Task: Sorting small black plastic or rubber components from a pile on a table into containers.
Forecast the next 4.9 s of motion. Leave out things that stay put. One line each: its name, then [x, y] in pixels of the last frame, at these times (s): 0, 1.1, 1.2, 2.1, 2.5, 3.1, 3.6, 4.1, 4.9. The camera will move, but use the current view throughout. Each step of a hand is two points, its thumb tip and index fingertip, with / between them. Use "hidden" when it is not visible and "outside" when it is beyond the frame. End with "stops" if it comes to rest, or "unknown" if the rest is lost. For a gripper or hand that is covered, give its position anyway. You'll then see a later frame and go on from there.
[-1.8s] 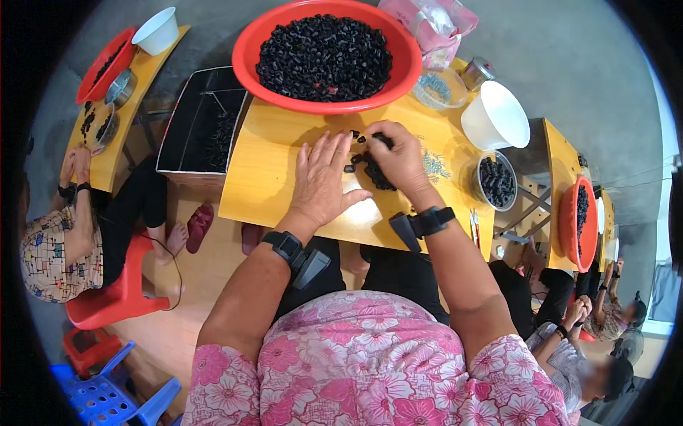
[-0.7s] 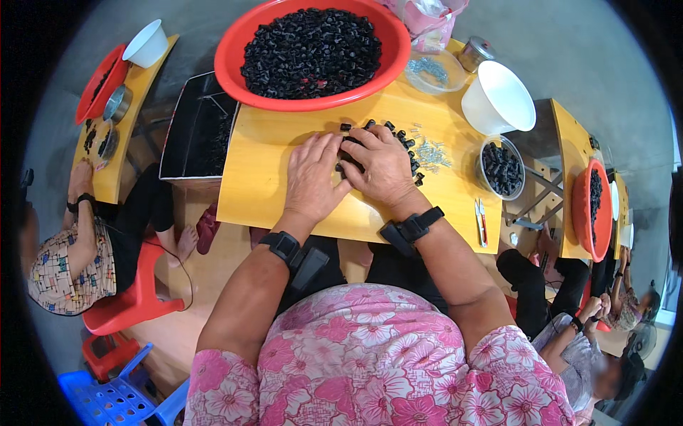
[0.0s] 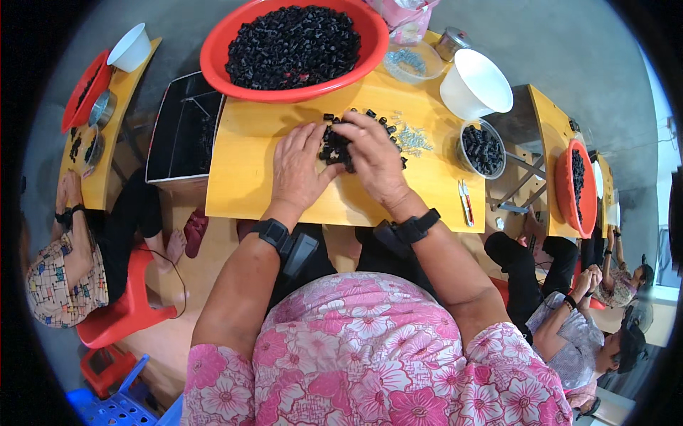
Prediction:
small black plastic clip piece: hidden [397, 162] [390, 163] [397, 151] [399, 167] [365, 204] stops
left hand: [336, 165]/[321, 127] [332, 204]/[325, 159] [332, 204]/[324, 160] [336, 203]/[326, 160] [335, 204]/[326, 163] [357, 207]/[361, 205] [357, 212]/[359, 211] [358, 212]/[359, 210] [359, 209]/[361, 204]
right hand: [353, 151]/[339, 129] [396, 170]/[401, 158] [387, 174]/[391, 162] [398, 158]/[404, 146] [402, 172]/[405, 162] [370, 208]/[368, 195] [430, 159]/[431, 152] [425, 152]/[425, 150] [413, 175]/[414, 177]

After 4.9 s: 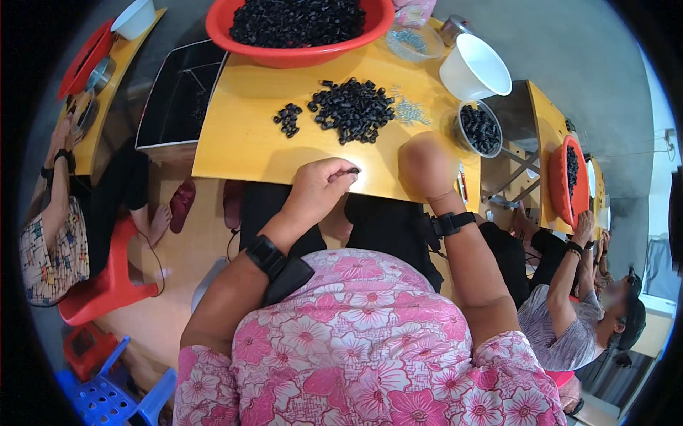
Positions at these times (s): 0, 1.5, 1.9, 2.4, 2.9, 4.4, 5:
small black plastic clip piece: [353, 170] [334, 188] [329, 189] [324, 189] [322, 195] [314, 197] [314, 195]
left hand: [351, 178]/[353, 174] [334, 196]/[334, 192] [329, 197]/[331, 195] [323, 197]/[327, 195] [323, 201]/[325, 201] [316, 205]/[318, 203] [315, 203]/[319, 199]
right hand: [408, 149]/[408, 151] [346, 192]/[339, 183] [338, 191]/[335, 189] [335, 192]/[332, 189] [335, 197]/[328, 192] [328, 195]/[314, 193] [326, 195]/[312, 188]

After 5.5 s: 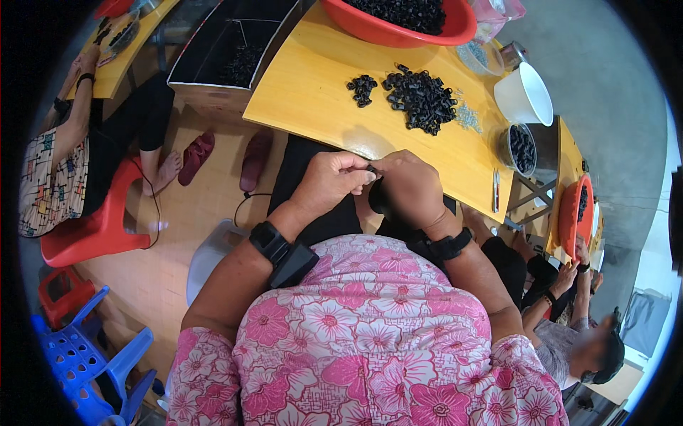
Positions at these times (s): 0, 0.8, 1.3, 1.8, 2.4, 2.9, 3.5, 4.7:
small black plastic clip piece: hidden [364, 106] [379, 127] [394, 148] [388, 175] [385, 177] [382, 179] hidden
left hand: [371, 176]/[370, 177] [369, 180]/[372, 176] [371, 178]/[373, 174] [371, 179]/[374, 171] [375, 185]/[376, 179] [374, 186]/[374, 183] [376, 186]/[376, 183] [367, 162]/[373, 160]
right hand: [387, 176]/[376, 164] [377, 110]/[371, 102] [384, 129]/[383, 130] [393, 152]/[394, 141] [395, 178]/[388, 168] [389, 180]/[383, 169] [389, 182]/[382, 171] [374, 177]/[367, 152]

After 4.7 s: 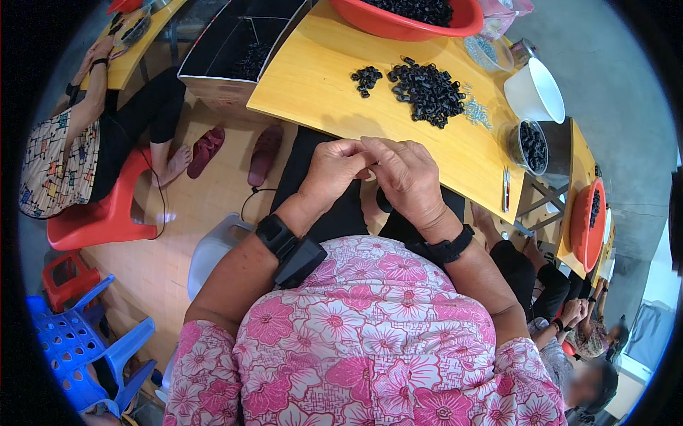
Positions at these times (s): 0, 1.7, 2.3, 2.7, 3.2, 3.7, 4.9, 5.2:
left hand: [371, 153]/[378, 152] [375, 163]/[381, 161] [376, 165]/[381, 162] [376, 166]/[382, 163] [376, 165]/[381, 164] [374, 161]/[379, 162] [373, 151]/[378, 151] [370, 147]/[377, 151]
right hand: [378, 168]/[370, 140] [390, 157]/[386, 151] [388, 157]/[382, 151] [389, 160]/[386, 155] [391, 162]/[384, 153] [382, 171]/[380, 149] [378, 168]/[377, 142] [376, 167]/[380, 141]

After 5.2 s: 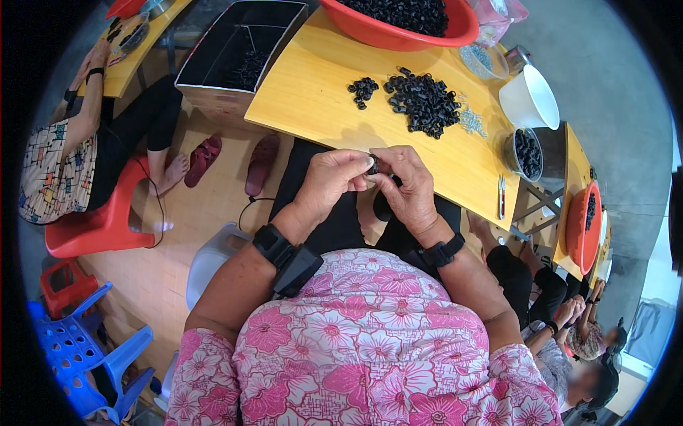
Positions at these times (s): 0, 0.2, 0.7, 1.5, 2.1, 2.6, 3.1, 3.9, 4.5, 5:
small black plastic clip piece: [372, 166] [373, 166] [375, 169] [376, 169] [371, 170] [399, 163] [541, 153] hidden hidden hidden
small black plastic clip piece: [376, 166] [376, 165] [378, 169] [381, 169] [374, 170] [401, 163] [542, 154] hidden hidden hidden
small black plastic clip piece: hidden hidden hidden hidden hidden hidden hidden hidden [412, 112] [397, 115]
left hand: [366, 159]/[373, 162] [366, 161]/[374, 163] [369, 169]/[375, 171] [369, 174]/[374, 175] [379, 188]/[379, 154] [372, 187]/[373, 150] [360, 185]/[370, 160] [368, 180]/[377, 161] stops
right hand: [373, 178]/[376, 152] [372, 177]/[375, 153] [371, 181]/[373, 156] [371, 182]/[374, 160] [370, 180]/[370, 158] [395, 172]/[400, 154] [535, 155]/[542, 149] [392, 122]/[386, 111] [415, 119]/[415, 110] [405, 120]/[403, 112]

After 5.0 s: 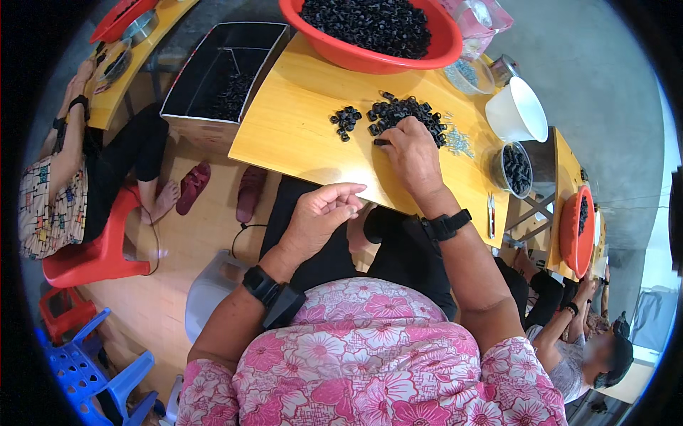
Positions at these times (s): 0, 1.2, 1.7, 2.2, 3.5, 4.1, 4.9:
small black plastic clip piece: [381, 142] [351, 200] [351, 204] [352, 205] [366, 208] stops
tiny metal spring: hidden hidden [452, 153] [453, 157] [369, 207] stops
left hand: [353, 210]/[363, 190] [348, 206]/[354, 195] [349, 208]/[353, 199] [349, 210]/[354, 202] [364, 215]/[367, 205] stops
right hand: [389, 146]/[387, 138] [428, 177]/[428, 173] [456, 161]/[456, 161] [460, 166]/[458, 168] [375, 208]/[372, 205] [374, 209]/[372, 204] [346, 142]/[352, 136]

